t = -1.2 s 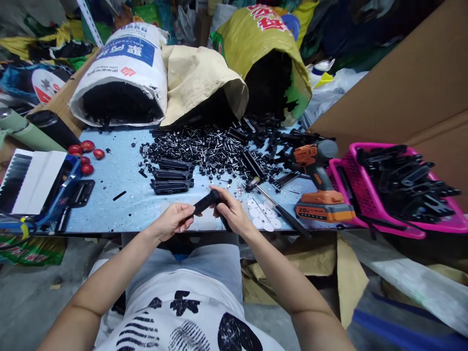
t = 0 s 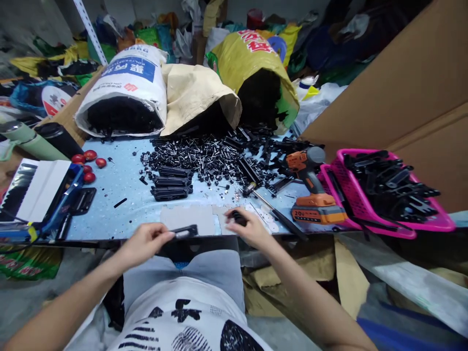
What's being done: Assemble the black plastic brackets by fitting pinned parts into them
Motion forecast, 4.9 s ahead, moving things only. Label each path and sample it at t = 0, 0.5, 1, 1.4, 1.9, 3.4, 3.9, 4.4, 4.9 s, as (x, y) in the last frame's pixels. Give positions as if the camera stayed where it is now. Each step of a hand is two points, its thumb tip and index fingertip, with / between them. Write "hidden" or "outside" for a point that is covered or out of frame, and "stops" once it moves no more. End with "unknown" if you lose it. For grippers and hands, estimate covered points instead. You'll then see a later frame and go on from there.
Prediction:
black plastic bracket: (184, 232) (215, 249) (463, 230) (455, 224) (244, 210) (186, 211) (195, 202) (172, 238) (194, 201)
small black pinned part: hidden hidden hidden hidden hidden (154, 145) (177, 199) (179, 188) (183, 199)
left hand: (171, 232)/(162, 243) (205, 255)/(197, 260) (203, 233)/(204, 220) (203, 238)/(203, 229) (201, 240)/(202, 229) (155, 148)/(154, 143) (176, 202)/(179, 194) (173, 192)/(176, 182) (182, 206)/(186, 196)
right hand: (227, 221)/(231, 216) (220, 259)/(215, 243) (428, 214)/(444, 220) (427, 215)/(444, 224) (229, 215)/(236, 201) (192, 215)/(188, 205) (191, 195)/(188, 186) (177, 240)/(170, 226) (188, 207)/(186, 190)

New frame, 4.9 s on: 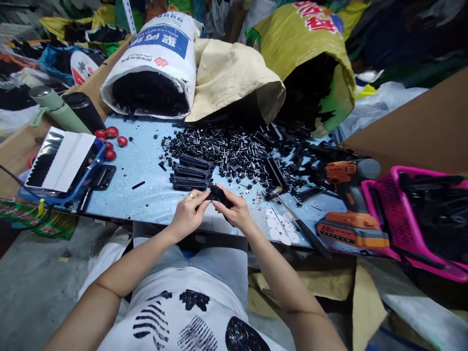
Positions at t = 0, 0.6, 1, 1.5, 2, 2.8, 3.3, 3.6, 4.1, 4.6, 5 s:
black plastic bracket: (221, 198) (213, 195) (203, 195) (204, 211) (203, 209) (196, 210) (193, 213) (193, 212) (198, 210) (204, 211) (201, 206)
black plastic strip: hidden hidden hidden hidden (297, 147) (224, 225) (225, 221) stops
left hand: (208, 201)/(213, 190) (205, 200)/(211, 186) (196, 198)/(195, 186) (202, 210)/(212, 206) (216, 208)/(215, 191) (219, 217)/(217, 205) (214, 223)/(213, 208) (216, 223)/(213, 209) (223, 218)/(222, 203) (229, 178)/(231, 177) (183, 203)/(184, 199)
right hand: (213, 203)/(213, 184) (211, 207)/(213, 183) (206, 204)/(204, 185) (293, 149)/(296, 153) (292, 140)/(292, 145) (230, 230)/(235, 224) (227, 224)/(231, 220) (227, 222)/(231, 217) (228, 222)/(232, 218) (248, 187)/(245, 184) (227, 209)/(225, 210)

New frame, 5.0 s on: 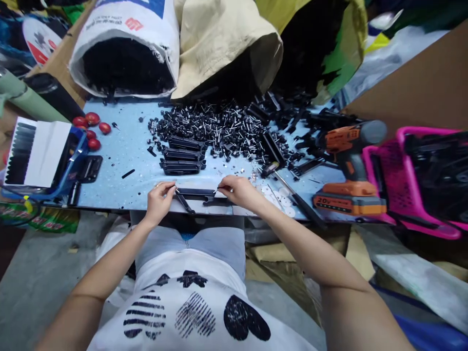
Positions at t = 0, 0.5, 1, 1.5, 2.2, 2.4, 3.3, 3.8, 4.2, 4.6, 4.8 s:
black plastic bracket: (195, 193) (195, 196) (200, 198) (199, 211) (202, 266) (192, 220) (186, 182) stops
black plastic bracket: hidden hidden hidden hidden hidden hidden (234, 191) (236, 189) (235, 180) (227, 176) (224, 191)
black plastic strip: (221, 203) (221, 203) (215, 206) (218, 214) (216, 268) hidden hidden hidden hidden hidden hidden
left hand: (174, 191)/(176, 187) (176, 193)/(180, 189) (193, 208)/(196, 196) (199, 200)/(190, 202) (186, 278)/(208, 236) (198, 229)/(197, 201) (167, 112)/(166, 108) (162, 107)/(161, 105) (187, 169)/(189, 166) (195, 191)/(195, 188) (192, 189)/(194, 182)
right hand: (220, 193)/(219, 194) (217, 193)/(216, 198) (215, 205)/(210, 195) (220, 224)/(234, 214) unknown

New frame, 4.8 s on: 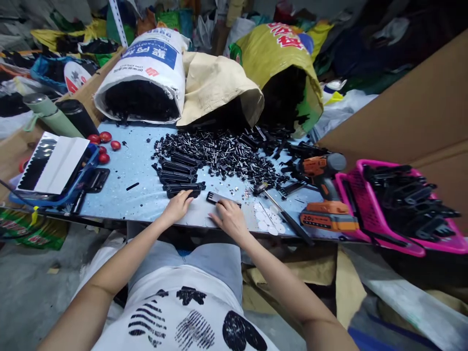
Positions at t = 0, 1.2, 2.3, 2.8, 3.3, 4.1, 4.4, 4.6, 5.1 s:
black plastic bracket: (221, 201) (202, 193) (206, 207) (204, 207) (205, 210) (192, 209) (191, 209) (190, 210) (200, 207)
black plastic strip: hidden hidden hidden hidden hidden (220, 223) (220, 220) (219, 218) (228, 216)
left hand: (192, 197)/(194, 191) (197, 195)/(200, 182) (199, 216)/(197, 198) (197, 212)/(197, 197) (199, 210)/(204, 203) (216, 229)/(209, 207) (213, 222)/(207, 206) (212, 223)/(207, 209) (215, 172)/(216, 170)
right hand: (212, 208)/(215, 200) (203, 199)/(200, 181) (258, 133)/(266, 124) (259, 139)/(270, 131) (286, 146)/(297, 146) (226, 224)/(233, 220) (227, 220)/(232, 217) (228, 218)/(231, 214) (229, 191)/(231, 187)

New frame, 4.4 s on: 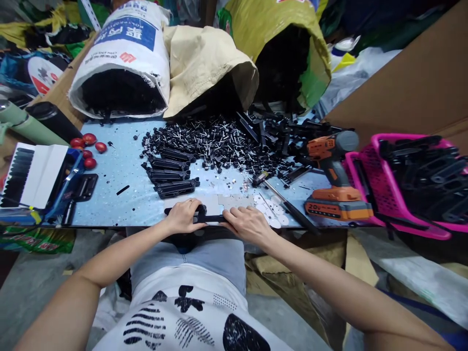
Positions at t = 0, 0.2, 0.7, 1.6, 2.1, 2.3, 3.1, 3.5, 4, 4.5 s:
black plastic bracket: (184, 211) (184, 211) (194, 207) (193, 209) (194, 209) (194, 208) (205, 209) (200, 223) (204, 312) (176, 201)
black plastic strip: (216, 218) (215, 217) (225, 213) (225, 213) (225, 213) (225, 213) (220, 214) (217, 229) (226, 304) hidden
left hand: (207, 224)/(200, 207) (206, 224)/(201, 210) (207, 168)/(208, 166) (169, 203)/(173, 201) (175, 206)/(179, 201) (174, 210)/(179, 205) (199, 221)/(202, 206) (193, 214)/(182, 216) (156, 321)/(181, 297) (190, 215)/(182, 193)
right hand: (221, 221)/(228, 216) (221, 219)/(226, 214) (224, 188)/(225, 182) (213, 170)/(212, 167) (213, 200)/(215, 201) (211, 205)/(212, 207) (216, 220)/(212, 207) (210, 234)/(222, 226) (230, 329)/(213, 293) (241, 189)/(246, 180)

